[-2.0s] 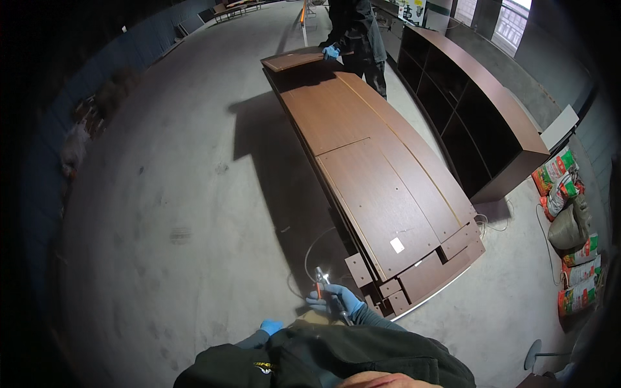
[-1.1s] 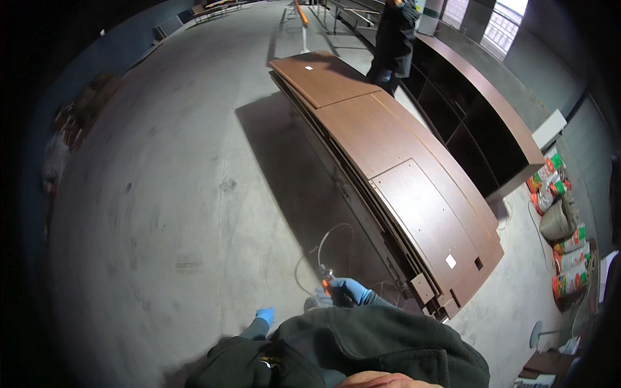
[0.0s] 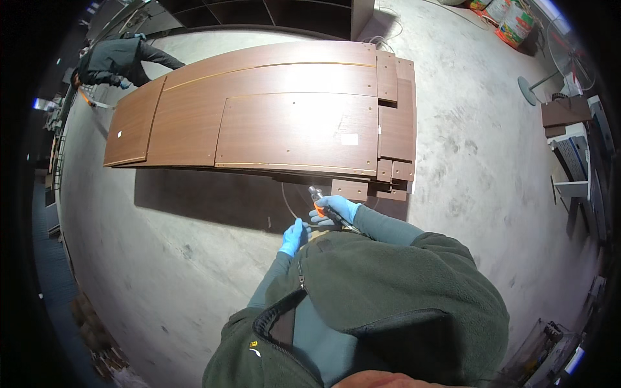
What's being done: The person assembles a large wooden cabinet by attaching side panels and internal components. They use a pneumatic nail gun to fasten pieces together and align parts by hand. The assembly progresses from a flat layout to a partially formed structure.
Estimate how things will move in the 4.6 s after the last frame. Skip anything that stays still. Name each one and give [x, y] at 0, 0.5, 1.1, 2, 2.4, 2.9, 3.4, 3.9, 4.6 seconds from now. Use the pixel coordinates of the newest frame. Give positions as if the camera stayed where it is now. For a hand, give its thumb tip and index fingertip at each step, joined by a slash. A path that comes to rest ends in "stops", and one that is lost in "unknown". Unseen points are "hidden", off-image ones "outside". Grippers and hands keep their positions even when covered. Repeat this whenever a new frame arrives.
pneumatic tool with orange lever: [321, 205] [298, 191] [311, 176] [294, 127] [296, 129] stops
short plain wooden panel: [395, 132] [395, 132] [395, 132] [395, 132] [395, 132] [395, 132] [395, 132] [395, 128] [469, 158]
long wooden panel with label: hidden hidden hidden hidden hidden hidden [166, 48] [166, 48] [350, 79]
left hand: [299, 218]/[308, 224] [301, 183]/[310, 190] [306, 166]/[309, 169] [298, 128]/[294, 128] [301, 137]/[289, 131] [280, 156]/[265, 153] [209, 134]/[217, 137] [224, 72]/[235, 78] [309, 106]/[310, 98]
right hand: [317, 202]/[314, 208] [297, 204]/[299, 190] [355, 175]/[352, 173] [377, 184]/[378, 192] [379, 173]/[378, 178] [307, 95]/[304, 98] [374, 115]/[384, 113] [399, 142]/[415, 142] [474, 185]/[470, 183]

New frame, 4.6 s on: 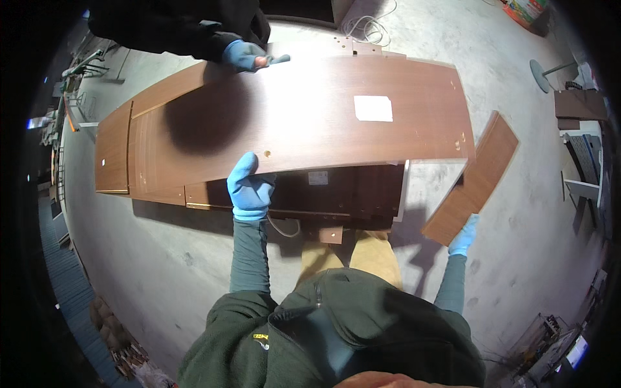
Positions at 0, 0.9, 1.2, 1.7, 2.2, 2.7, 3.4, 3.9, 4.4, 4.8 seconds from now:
short plain wooden panel: [473, 179] [460, 173] [449, 165] [426, 146] [407, 148] [384, 165] [367, 168] [369, 160] [371, 147] [371, 133]
long wooden panel with label: [303, 114] [439, 163] [424, 152] [424, 134] stops
left hand: [251, 164]/[254, 149] [404, 154]/[409, 148] [397, 137]/[396, 140] [378, 192]/[374, 179] [373, 212]/[372, 202] [368, 211]/[366, 200] [353, 237]/[351, 242] [359, 218]/[361, 223] [369, 206]/[367, 212] [368, 185]/[369, 193]
right hand: [473, 217]/[470, 210] [459, 208]/[456, 202] [440, 191]/[442, 187] [415, 175]/[417, 176] [406, 182]/[413, 186] [390, 210]/[406, 211] [368, 189]/[388, 177] [371, 167]/[390, 152] [373, 153]/[392, 141] [373, 136]/[392, 123]

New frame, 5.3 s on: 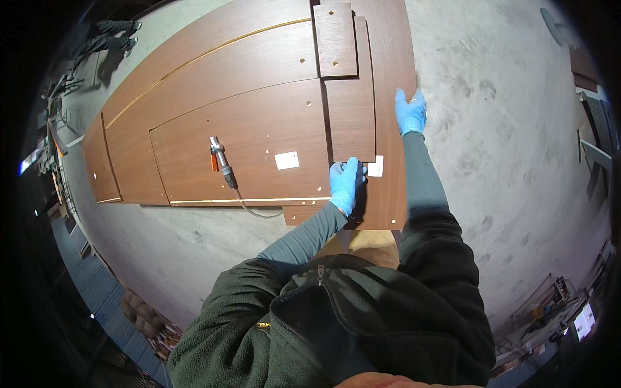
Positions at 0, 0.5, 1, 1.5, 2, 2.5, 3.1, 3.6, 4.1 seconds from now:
short plain wooden panel: [351, 97] [351, 96] [350, 115] [350, 124] [348, 119] [355, 119] [354, 125] stops
left hand: [355, 158]/[357, 164] [353, 153]/[356, 160] [360, 180]/[363, 185] [358, 190]/[362, 199] [357, 183]/[357, 190] [345, 197]/[348, 200] [253, 233]/[258, 236] [247, 223]/[252, 226] [245, 223]/[247, 227]
right hand: [399, 90]/[416, 89] [392, 96]/[419, 86] [350, 154]/[363, 126] [350, 166]/[362, 137] [348, 156]/[361, 127] [355, 153]/[368, 123] [360, 184]/[377, 162] [342, 189]/[360, 169] [356, 194]/[367, 168]

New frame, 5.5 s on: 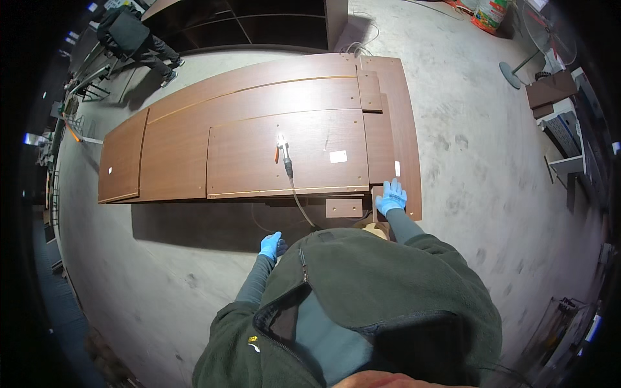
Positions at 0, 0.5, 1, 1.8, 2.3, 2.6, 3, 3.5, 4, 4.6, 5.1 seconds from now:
long wooden panel with label: [402, 134] [402, 134] [402, 134] [398, 147] [398, 136] [397, 134] [391, 135] [396, 131] [391, 135] [392, 142] [395, 144]
left hand: [279, 231]/[279, 236] [280, 232]/[282, 237] [285, 232]/[284, 235] [379, 183]/[373, 177] [398, 171]/[399, 158] [390, 174]/[399, 155] [386, 173]/[386, 161] [389, 172]/[388, 160] [356, 154]/[330, 137] [300, 197]/[295, 210] [373, 204]/[370, 197]
right hand: [378, 198]/[387, 182] [381, 198]/[392, 184] [391, 194]/[404, 183] [399, 180]/[413, 175] [402, 167]/[408, 170] [399, 165]/[403, 173] [396, 167]/[401, 173] [400, 156]/[405, 156] stops

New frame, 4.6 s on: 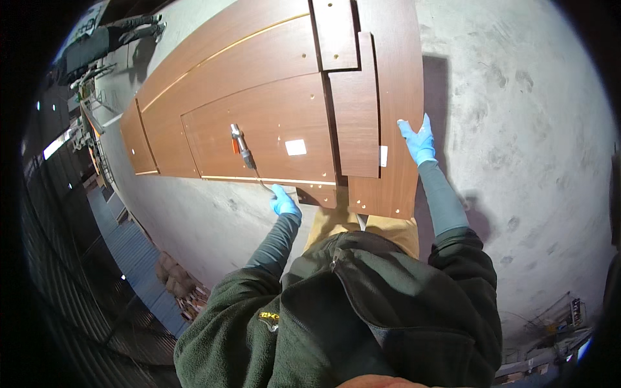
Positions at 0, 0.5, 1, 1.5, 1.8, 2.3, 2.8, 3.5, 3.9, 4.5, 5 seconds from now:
pneumatic tool with orange lever: [242, 146] [242, 146] [242, 146] [242, 146] [242, 146] [242, 146] [242, 146] [242, 144] [281, 151] [371, 182] [320, 192]
long wooden panel with label: [394, 99] [398, 101] [397, 104] [397, 104] [395, 104] [396, 100] [404, 82] [398, 99] [388, 103] stops
left hand: [275, 180]/[278, 184] [349, 198]/[348, 186] [336, 185]/[337, 177] [338, 184]/[336, 182] [333, 187]/[339, 179] [333, 182]/[332, 145] [263, 159]/[239, 153] [261, 159]/[245, 158] [289, 171]/[289, 174] [343, 208]/[341, 205] [314, 177]/[302, 155]
right hand: [398, 122]/[423, 114] [401, 121]/[426, 111] [403, 120]/[421, 113] [403, 118]/[413, 113] [399, 118]/[423, 113] [399, 118]/[425, 113] [372, 121]/[391, 96] [407, 107]/[426, 104] [302, 166]/[317, 139] [374, 148]/[367, 156] [321, 164]/[321, 179]

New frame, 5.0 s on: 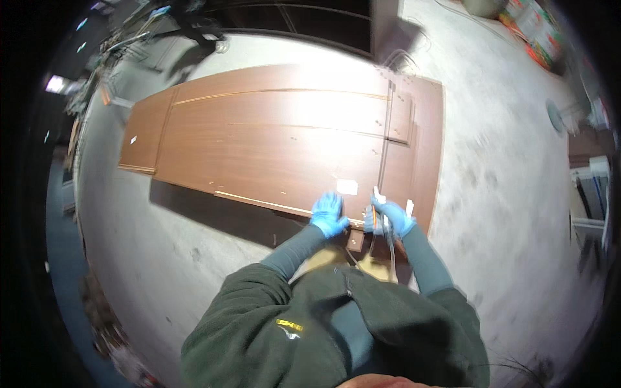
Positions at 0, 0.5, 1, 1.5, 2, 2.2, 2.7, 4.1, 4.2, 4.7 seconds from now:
pneumatic tool with orange lever: [380, 211] [334, 217] [282, 233] [264, 212] [297, 206] [322, 213] [347, 220] [324, 224] [314, 233] [375, 239]
narrow plain wooden panel: hidden [143, 45] [143, 45] [143, 45] [312, 133] [337, 140] [373, 156] [331, 165] stops
small grooved wooden panel with label: hidden hidden [197, 24] [197, 24] [343, 124] [367, 136] [436, 170] [407, 170] stops
left hand: [346, 219]/[340, 199] [314, 208]/[340, 217] [289, 219]/[296, 227] [261, 203]/[276, 196] [277, 180]/[294, 177] [314, 199]/[317, 191] [341, 209]/[345, 198] [304, 204]/[318, 209] [297, 219]/[311, 225] [362, 239]/[359, 236]
right hand: [375, 197]/[370, 210] [324, 207]/[324, 213] [296, 195]/[304, 184] [304, 99]/[323, 97] [340, 143]/[345, 136] [357, 158]/[358, 150] [437, 207]/[439, 198] [396, 198]/[416, 185] stops

